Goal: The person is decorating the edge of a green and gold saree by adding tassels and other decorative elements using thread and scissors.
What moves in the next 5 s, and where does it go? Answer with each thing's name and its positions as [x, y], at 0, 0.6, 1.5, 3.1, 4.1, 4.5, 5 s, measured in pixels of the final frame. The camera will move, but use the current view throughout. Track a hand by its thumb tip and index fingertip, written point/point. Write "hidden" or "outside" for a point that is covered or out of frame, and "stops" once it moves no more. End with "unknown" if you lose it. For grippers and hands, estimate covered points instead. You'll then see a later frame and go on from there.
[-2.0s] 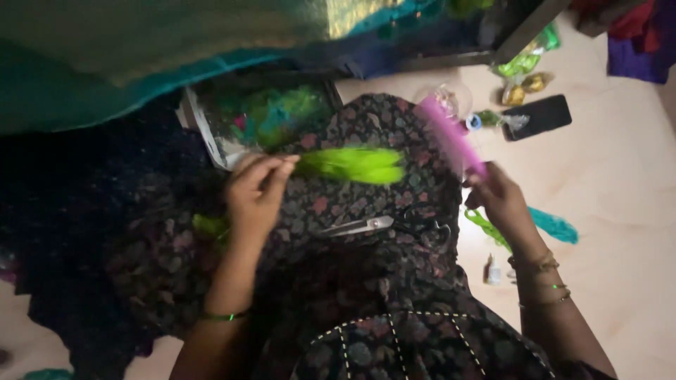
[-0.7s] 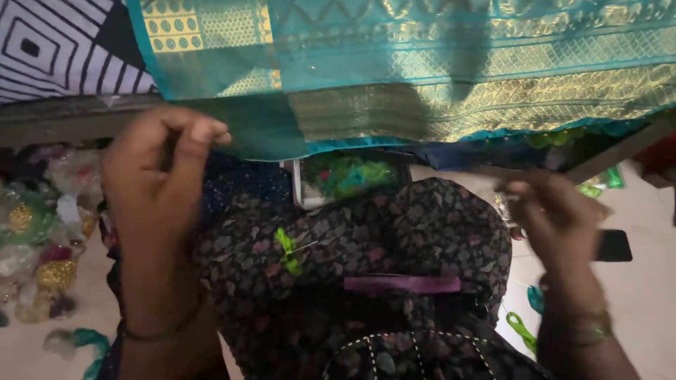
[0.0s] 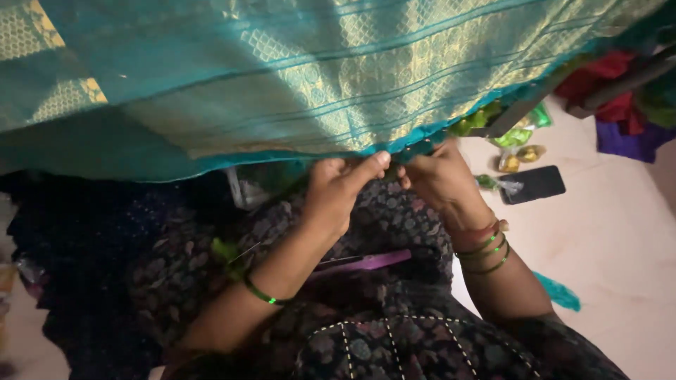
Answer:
pink comb: [361, 263] [361, 263] [361, 263] [361, 263] [361, 263] [361, 263] [359, 219]
lime green thread bundle with needle: hidden hidden [385, 176] hidden [370, 167] [367, 158] [362, 149]
teal and gold saree: [317, 79] [310, 87] [304, 70] [308, 88] [300, 66] [290, 115] [295, 91]
left hand: [382, 159]/[382, 155] [382, 171]/[382, 155] [366, 157]/[372, 169] [372, 163]/[378, 151] [365, 147]/[360, 138] [373, 123]/[370, 115] [372, 113]/[371, 130]
right hand: [401, 154]/[398, 146] [408, 166]/[406, 154] [395, 158]/[403, 159] unknown

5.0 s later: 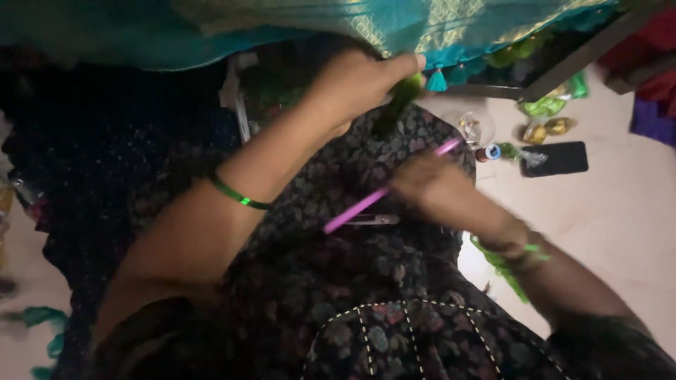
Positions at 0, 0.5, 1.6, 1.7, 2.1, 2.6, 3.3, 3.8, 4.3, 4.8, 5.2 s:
pink comb: [392, 186] [549, 97] [368, 212] stops
lime green thread bundle with needle: [399, 103] [395, 132] [410, 142] [408, 136] [426, 135] [429, 122] [435, 101] [430, 101] [428, 104] [425, 107] [423, 109]
teal and gold saree: [327, 23] [345, 3] outside outside outside outside outside outside outside stops
thin gold thread: hidden hidden hidden hidden hidden hidden [482, 147] [444, 113] hidden hidden hidden
left hand: [418, 60]/[412, 82] [419, 72]/[415, 88] [413, 114]/[413, 98] [417, 105]/[419, 100] [427, 97]/[436, 101] [436, 94]/[437, 100] [433, 81]/[442, 89] [425, 79]/[435, 84] [423, 77]/[428, 85] [425, 86]/[436, 88] [422, 84]/[430, 95]
right hand: [410, 195]/[397, 186] [492, 128]/[485, 122] [432, 90]/[422, 94] [429, 100]/[414, 100] [437, 121]/[429, 131] outside [521, 154]/[518, 159] [457, 140]/[451, 142] outside [431, 157]/[431, 106] [582, 222]/[569, 216]

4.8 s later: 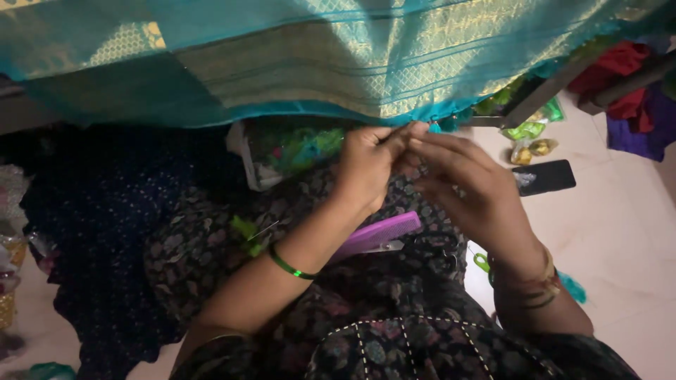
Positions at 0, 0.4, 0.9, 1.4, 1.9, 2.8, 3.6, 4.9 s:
lime green thread bundle with needle: [413, 144] [412, 147] [413, 148] [414, 149] [415, 150] [387, 174] [376, 140] hidden
teal and gold saree: [338, 58] [337, 57] [338, 64] [328, 68] [325, 66] [343, 46] [336, 53] [336, 51]
thin gold thread: hidden hidden hidden hidden [414, 186] hidden hidden [412, 144]
left hand: [411, 127]/[422, 129] [409, 126]/[417, 134] [415, 141]/[418, 152] [411, 140]/[425, 140] [413, 131]/[425, 137] [410, 147]/[412, 150] [394, 132]/[394, 129] [391, 140]/[394, 139]
right hand: [420, 187]/[416, 145] [549, 237]/[539, 233] [410, 196]/[403, 151] [412, 196]/[398, 144] [436, 212]/[435, 163] [411, 131]/[402, 124] [407, 113]/[407, 102] [411, 143]/[409, 124]

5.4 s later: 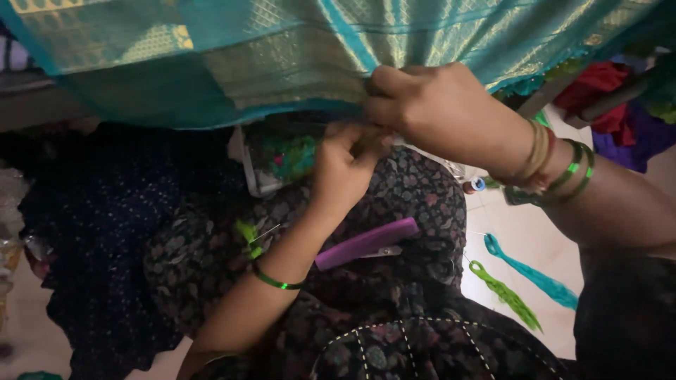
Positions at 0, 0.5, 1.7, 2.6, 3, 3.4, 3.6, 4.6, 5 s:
lime green thread bundle with needle: [370, 139] hidden hidden [396, 167] [402, 153] hidden hidden [392, 143] [398, 154]
teal and gold saree: [349, 53] [334, 60] [331, 63] [330, 63] [330, 59] [328, 61] [322, 56] stops
thin gold thread: [405, 139] [399, 131] hidden hidden [402, 154] [400, 140] [399, 134] [401, 129] [395, 124]
left hand: [389, 141]/[380, 133] [393, 142]/[395, 141] [397, 148]/[391, 146] [387, 149]/[386, 142] [396, 148]/[395, 147] [394, 157]/[394, 151] [402, 157]/[402, 147] [384, 122]/[375, 125] [396, 130]/[395, 129]
right hand: [393, 125]/[380, 113] [402, 131]/[408, 127] [402, 133]/[409, 132] [408, 148]/[395, 132] [414, 143]/[414, 133] [420, 117]/[427, 113] [410, 140]/[414, 137] [435, 142]/[413, 128] [419, 147]/[414, 135]

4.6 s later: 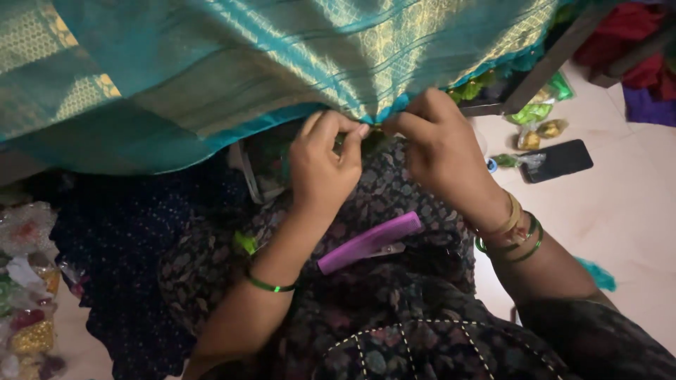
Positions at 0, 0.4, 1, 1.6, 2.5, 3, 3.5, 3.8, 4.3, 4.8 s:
black-handled scissors: [392, 249] [392, 249] [392, 249] [392, 249] [392, 249] [392, 249] [451, 205] [427, 171] [429, 163] [445, 153]
lime green thread bundle with needle: [372, 142] [378, 153] [369, 155] [371, 143] [374, 127] [368, 123] [356, 127] [353, 148] [351, 133] [343, 124]
teal and gold saree: [301, 58] [298, 62] [303, 60] [302, 60] [299, 73] [291, 53] [291, 53] [291, 53] [291, 53] [276, 56]
thin gold thread: [376, 128] [369, 124] [358, 118] hidden hidden [355, 104] [346, 103] [345, 108] [342, 108] hidden
left hand: [359, 123]/[351, 127] [370, 130]/[370, 129] [365, 136]/[365, 134] [377, 142]/[373, 142] [374, 146]/[370, 143] [352, 119]/[347, 122] [336, 113]/[334, 114] [336, 117]/[331, 121] [334, 119]/[329, 122] [336, 95]/[337, 90]
right hand: [413, 137]/[387, 126] [398, 144]/[389, 132] [385, 137]/[375, 117] [395, 147]/[389, 131] [396, 163]/[390, 153] [456, 273]/[436, 248] [471, 260]/[474, 246] [470, 216]/[479, 208] [473, 206]/[472, 194] [489, 198]/[500, 185]

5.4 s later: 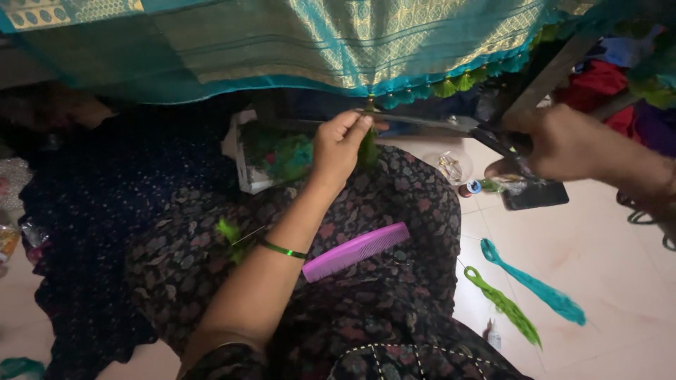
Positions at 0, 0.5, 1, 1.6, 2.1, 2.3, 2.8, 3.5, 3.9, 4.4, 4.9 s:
black-handled scissors: [461, 126] [434, 119] [435, 183] [385, 251] stops
lime green thread bundle with needle: [369, 146] [371, 149] [363, 178] [352, 225] [343, 142] [346, 139] [356, 165] [426, 182] hidden hidden hidden
teal and gold saree: [312, 44] [312, 44] [312, 44] [312, 44] [312, 44] [312, 44] [312, 44] [312, 44] [326, 67] [318, 83] [320, 79]
left hand: [368, 118]/[380, 123] [369, 123]/[379, 127] [348, 170]/[354, 174] [325, 229]/[334, 231] [303, 164]/[297, 147] [296, 167]/[280, 143] [339, 180]/[345, 188] [373, 207]/[361, 208] [381, 149]/[380, 139] [396, 177]/[396, 156] [395, 170]/[403, 170]
right hand: [489, 176]/[502, 139] [465, 166]/[477, 127] [482, 215]/[479, 193] [393, 215]/[378, 207] [398, 137]/[398, 130] [393, 120]/[391, 117] [377, 147]/[376, 142] [549, 141]/[537, 135] [445, 175]/[444, 158] [420, 173]/[412, 176] [405, 172]/[405, 168]

